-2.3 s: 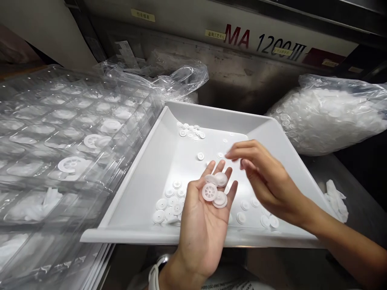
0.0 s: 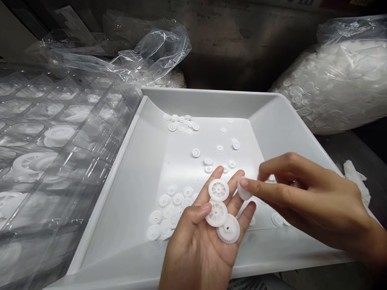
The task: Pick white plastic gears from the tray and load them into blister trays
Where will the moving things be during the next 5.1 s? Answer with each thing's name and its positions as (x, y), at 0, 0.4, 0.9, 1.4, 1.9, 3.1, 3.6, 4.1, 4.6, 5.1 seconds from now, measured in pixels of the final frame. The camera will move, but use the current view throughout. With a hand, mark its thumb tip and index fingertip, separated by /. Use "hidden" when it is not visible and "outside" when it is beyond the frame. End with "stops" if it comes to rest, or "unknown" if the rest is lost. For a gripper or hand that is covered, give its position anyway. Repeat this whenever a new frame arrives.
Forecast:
handful of white plastic gears: (226, 208) (223, 205) (220, 198) (215, 206) (215, 207) (213, 216) (216, 215) (216, 213) (214, 216) (211, 217)
left hand: (207, 196)/(221, 170) (208, 194)/(216, 169) (204, 189)/(221, 171) (194, 189)/(214, 168) (194, 189)/(214, 167) (200, 203)/(216, 167) (198, 195)/(218, 166) (195, 196)/(219, 167) (191, 200)/(216, 169) (193, 197)/(216, 166)
right hand: (265, 188)/(247, 185) (259, 195)/(241, 183) (212, 255)/(189, 241) (227, 255)/(207, 248) (225, 265)/(213, 248) unknown

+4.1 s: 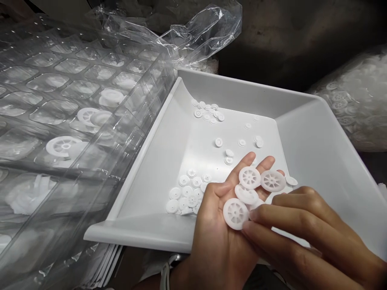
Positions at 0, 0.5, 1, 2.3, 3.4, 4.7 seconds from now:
handful of white plastic gears: (250, 195) (249, 197) (246, 197) (236, 192) (234, 188) (237, 189)
left hand: (231, 175)/(255, 154) (227, 177)/(253, 155) (230, 175)/(254, 151) (238, 191)/(234, 148) (230, 185)/(226, 148) (237, 189)/(232, 148)
right hand: (268, 237)/(247, 235) (265, 235)/(252, 226) (263, 225)/(249, 219) (256, 222)/(246, 201) (269, 232)/(256, 214) (264, 211)/(265, 178)

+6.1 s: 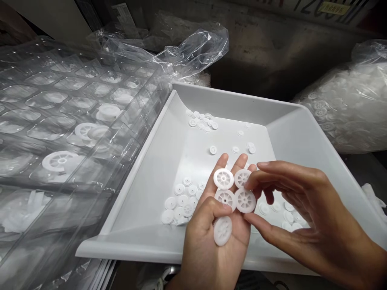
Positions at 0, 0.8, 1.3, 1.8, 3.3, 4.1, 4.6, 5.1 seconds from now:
handful of white plastic gears: (230, 200) (230, 201) (227, 198) (282, 216) (285, 227) (288, 224) (282, 223) (278, 222)
white plastic gear: hidden hidden hidden hidden (324, 204) (361, 209) hidden hidden
left hand: (230, 199)/(226, 157) (224, 199)/(226, 158) (212, 183)/(221, 155) unknown
right hand: (256, 219)/(264, 171) (258, 222)/(260, 180) (286, 204)/(289, 156) (328, 203)/(285, 152) (297, 199)/(288, 159) (304, 194)/(283, 163) (302, 193)/(281, 165) (298, 188)/(286, 166)

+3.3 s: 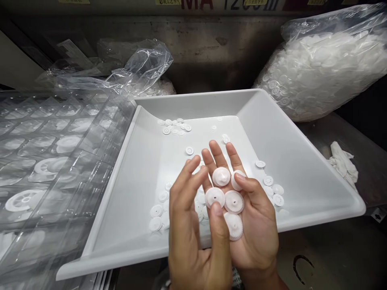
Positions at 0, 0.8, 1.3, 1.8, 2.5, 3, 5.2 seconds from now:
handful of white plastic gears: (230, 203) (239, 200) (235, 201) (229, 201) (237, 195) (233, 206) (187, 197)
white plastic gear: (221, 176) (245, 172) outside outside outside outside hidden
left hand: (214, 200)/(205, 167) (236, 181)/(237, 164) unknown
right hand: (236, 177)/(229, 145) (248, 170)/(233, 149) (247, 170)/(233, 150) (243, 167)/(232, 151) (266, 164)/(241, 141) (276, 174)/(245, 139) unknown

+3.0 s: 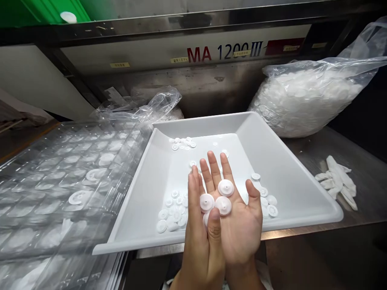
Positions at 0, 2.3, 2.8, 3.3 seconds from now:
handful of white plastic gears: (218, 203) (187, 200) (191, 200) (189, 202)
left hand: (213, 207)/(193, 174) (183, 186)/(191, 168) (184, 185)/(195, 165) (180, 185)/(193, 167)

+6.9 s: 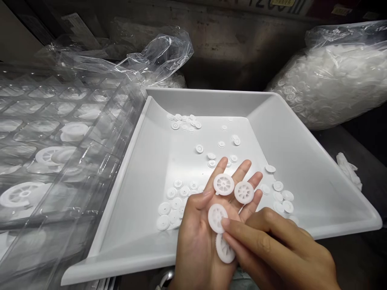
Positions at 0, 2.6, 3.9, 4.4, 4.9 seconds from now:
handful of white plastic gears: (227, 209) (222, 213) (228, 215) (230, 219) (227, 212)
left hand: (209, 182)/(224, 161) (220, 218)/(225, 158) (249, 224)/(231, 159) (230, 233)/(236, 166) (207, 180)/(225, 155)
right hand: (234, 236)/(222, 230) (242, 271)/(258, 285) unknown

